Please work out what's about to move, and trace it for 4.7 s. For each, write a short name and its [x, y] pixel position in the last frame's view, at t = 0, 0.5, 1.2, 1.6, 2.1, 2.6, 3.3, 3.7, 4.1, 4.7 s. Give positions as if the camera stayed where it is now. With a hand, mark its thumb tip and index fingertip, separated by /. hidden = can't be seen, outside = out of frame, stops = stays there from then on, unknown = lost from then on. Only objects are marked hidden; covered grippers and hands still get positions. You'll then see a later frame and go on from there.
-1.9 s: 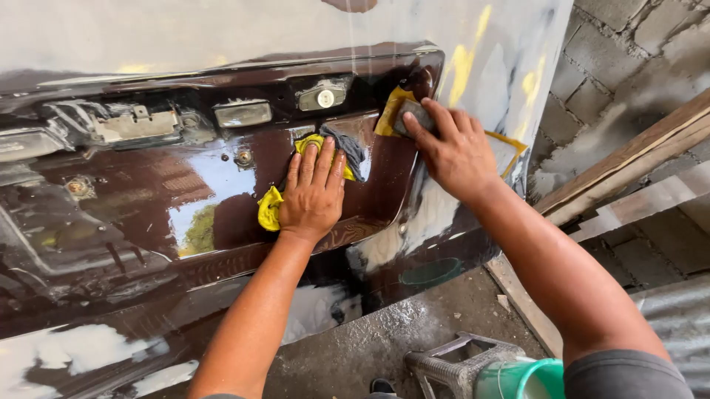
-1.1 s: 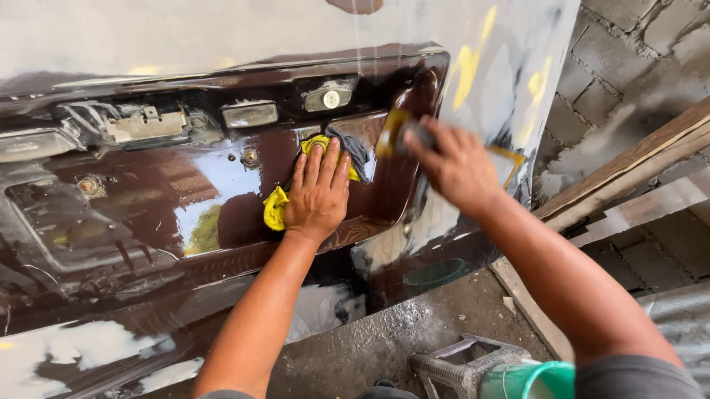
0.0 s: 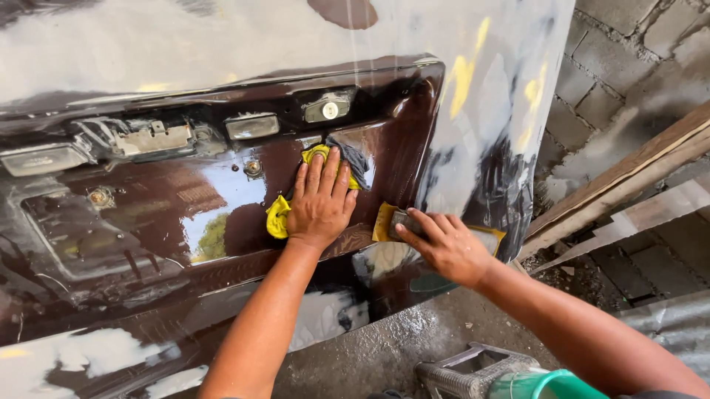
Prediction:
sanding block with yellow sandpaper: [435, 233] [445, 193] [425, 220] [421, 220] [437, 207] [441, 203] [442, 210] [446, 196] [447, 175] [450, 217]
right hand: [429, 232]/[397, 217] [438, 207]/[402, 189] [412, 231]/[382, 212] [415, 232]/[380, 214] [436, 219]/[389, 203] [436, 215]/[395, 204] [433, 220]/[401, 201] [438, 205]/[405, 187] [440, 190]/[409, 163] [434, 234]/[405, 215]

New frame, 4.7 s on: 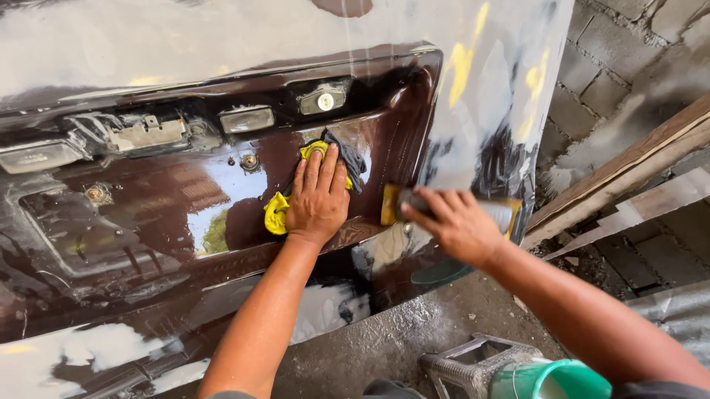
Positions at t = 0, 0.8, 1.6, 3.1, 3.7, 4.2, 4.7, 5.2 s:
yellow and gray rag: [319, 177] [291, 190] [263, 202] [283, 198] stops
sanding block with yellow sandpaper: [447, 211] [384, 195] [352, 203] [364, 216] [362, 162] [370, 163] [385, 155] [358, 174]
left hand: [342, 188]/[339, 164] [313, 193]/[308, 174] [285, 204]/[282, 183] [305, 202]/[303, 177] [305, 204]/[302, 178] stops
right hand: [431, 228]/[401, 210] [371, 199]/[366, 166] [338, 208]/[342, 171] [350, 222]/[354, 186] [346, 162]/[355, 124] [352, 169]/[360, 128] [373, 165]/[376, 122] [344, 179]/[353, 139]

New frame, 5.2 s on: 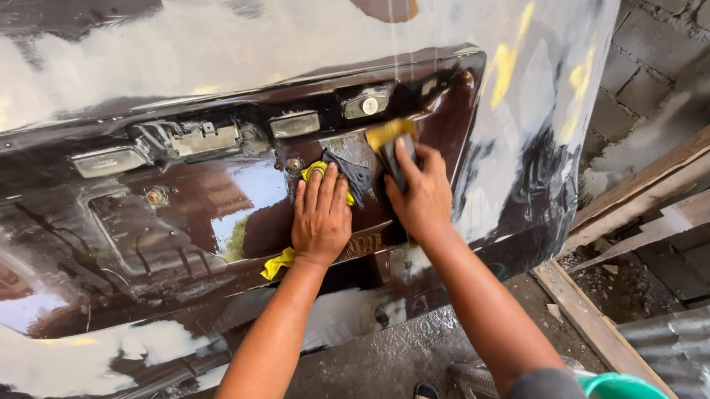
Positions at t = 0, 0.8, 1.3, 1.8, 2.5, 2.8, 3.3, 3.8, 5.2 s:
yellow and gray rag: [325, 199] [312, 202] [307, 206] [307, 214] [306, 211] [302, 208] [299, 209] [298, 209] [332, 214]
sanding block with yellow sandpaper: [404, 174] [383, 175] [374, 172] [374, 179] [381, 209] [355, 176] [353, 177] [352, 177] [404, 196]
left hand: [347, 204]/[343, 179] [331, 205]/[325, 182] [328, 210]/[323, 187] [326, 213]/[323, 190] [320, 211]/[319, 193] [320, 212]/[315, 193] [317, 212]/[313, 196] [316, 212]/[311, 195] [357, 219]/[359, 193]
right hand: [389, 179]/[400, 140] [370, 187]/[373, 150] [362, 177]/[367, 139] [360, 182]/[364, 144] [367, 218]/[365, 184] [344, 188]/[344, 150] [339, 190]/[334, 153] [338, 190]/[332, 153] [388, 205]/[396, 168]

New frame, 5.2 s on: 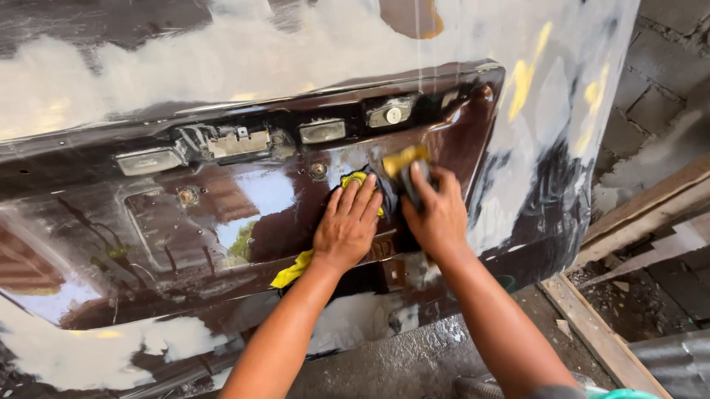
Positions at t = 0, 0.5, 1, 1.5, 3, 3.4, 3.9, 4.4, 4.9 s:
yellow and gray rag: [348, 213] [352, 211] [349, 209] [350, 211] [353, 214] [353, 212] [386, 197] [435, 205] [477, 129]
sanding block with yellow sandpaper: [419, 197] [423, 185] [424, 183] [426, 188] [425, 198] [437, 233] [463, 227] [529, 226] [541, 240]
left hand: [373, 219]/[375, 193] [379, 217]/[379, 194] [376, 214]/[373, 195] [375, 215]/[374, 196] [374, 214]/[372, 196] [373, 212]/[373, 192] [410, 198]/[414, 166] [466, 237]/[474, 195] [500, 158]/[492, 110]
right hand: [403, 205]/[412, 170] [408, 194]/[419, 159] [409, 186]/[421, 151] [409, 190]/[421, 156] [409, 201]/[419, 166] [423, 240]/[425, 205] [447, 237]/[449, 200] [508, 225]/[528, 187] [523, 242]/[539, 203]

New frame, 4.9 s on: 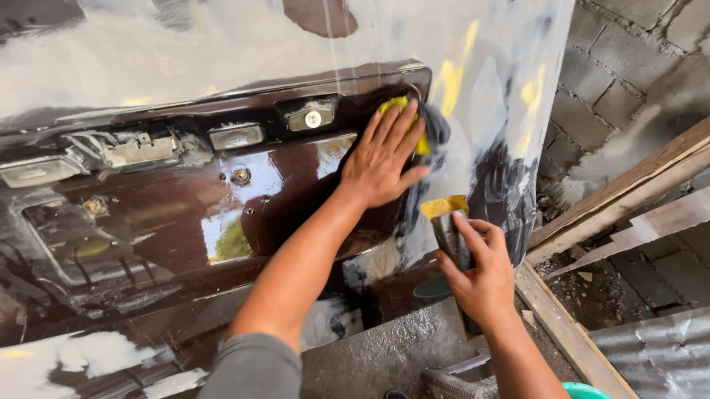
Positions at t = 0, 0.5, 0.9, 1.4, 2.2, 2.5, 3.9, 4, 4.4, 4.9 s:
yellow and gray rag: [402, 135] [312, 232] [299, 229] [296, 228] stops
sanding block with yellow sandpaper: [457, 253] [403, 246] [426, 158] [421, 175] [411, 195] [401, 247] [408, 247] [416, 212] [408, 245] [405, 229]
left hand: [425, 167]/[417, 116] [332, 257]/[331, 221] [324, 251]/[315, 214] [323, 251]/[313, 212] [323, 248]/[312, 209] [323, 247]/[311, 209] [327, 244]/[312, 206] stops
right hand: [440, 254]/[457, 214] [385, 254]/[381, 221] [409, 170]/[390, 138] [403, 186]/[383, 156] [396, 206]/[376, 174] [389, 244]/[373, 217] [390, 251]/[378, 224] [403, 219]/[381, 192] [395, 248]/[373, 224] [386, 237]/[361, 216]

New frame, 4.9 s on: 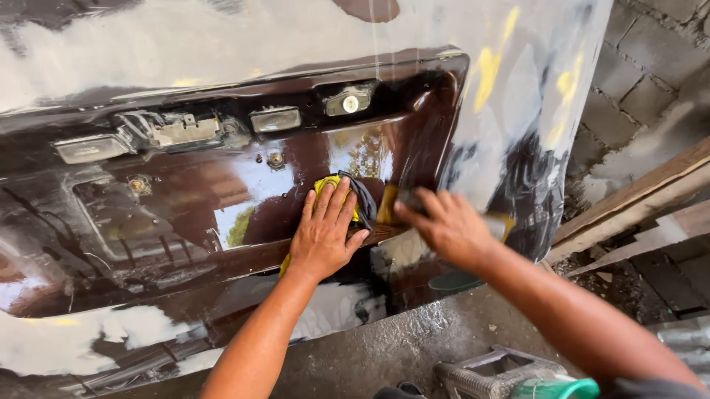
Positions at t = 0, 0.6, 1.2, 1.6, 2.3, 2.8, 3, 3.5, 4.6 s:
yellow and gray rag: [334, 212] [333, 211] [331, 212] [333, 211] [331, 212] [332, 210] [331, 210] [328, 210] [270, 211]
sanding block with yellow sandpaper: [442, 217] [460, 143] [457, 144] [480, 124] [452, 201] [440, 219] [455, 149] [458, 162] [390, 210]
left hand: [367, 231]/[352, 193] [365, 232]/[351, 194] [364, 231]/[350, 193] [365, 232]/[351, 194] [365, 234]/[349, 195] [364, 231]/[350, 193] [364, 231]/[349, 193] [363, 232]/[348, 193] [307, 224]/[275, 192]
right hand: [421, 226]/[397, 204] [437, 162]/[414, 130] [439, 164]/[422, 130] [456, 136]/[445, 96] [430, 209]/[419, 175] [424, 232]/[399, 204] [435, 161]/[417, 122] [445, 176]/[424, 145] [369, 215]/[363, 179]

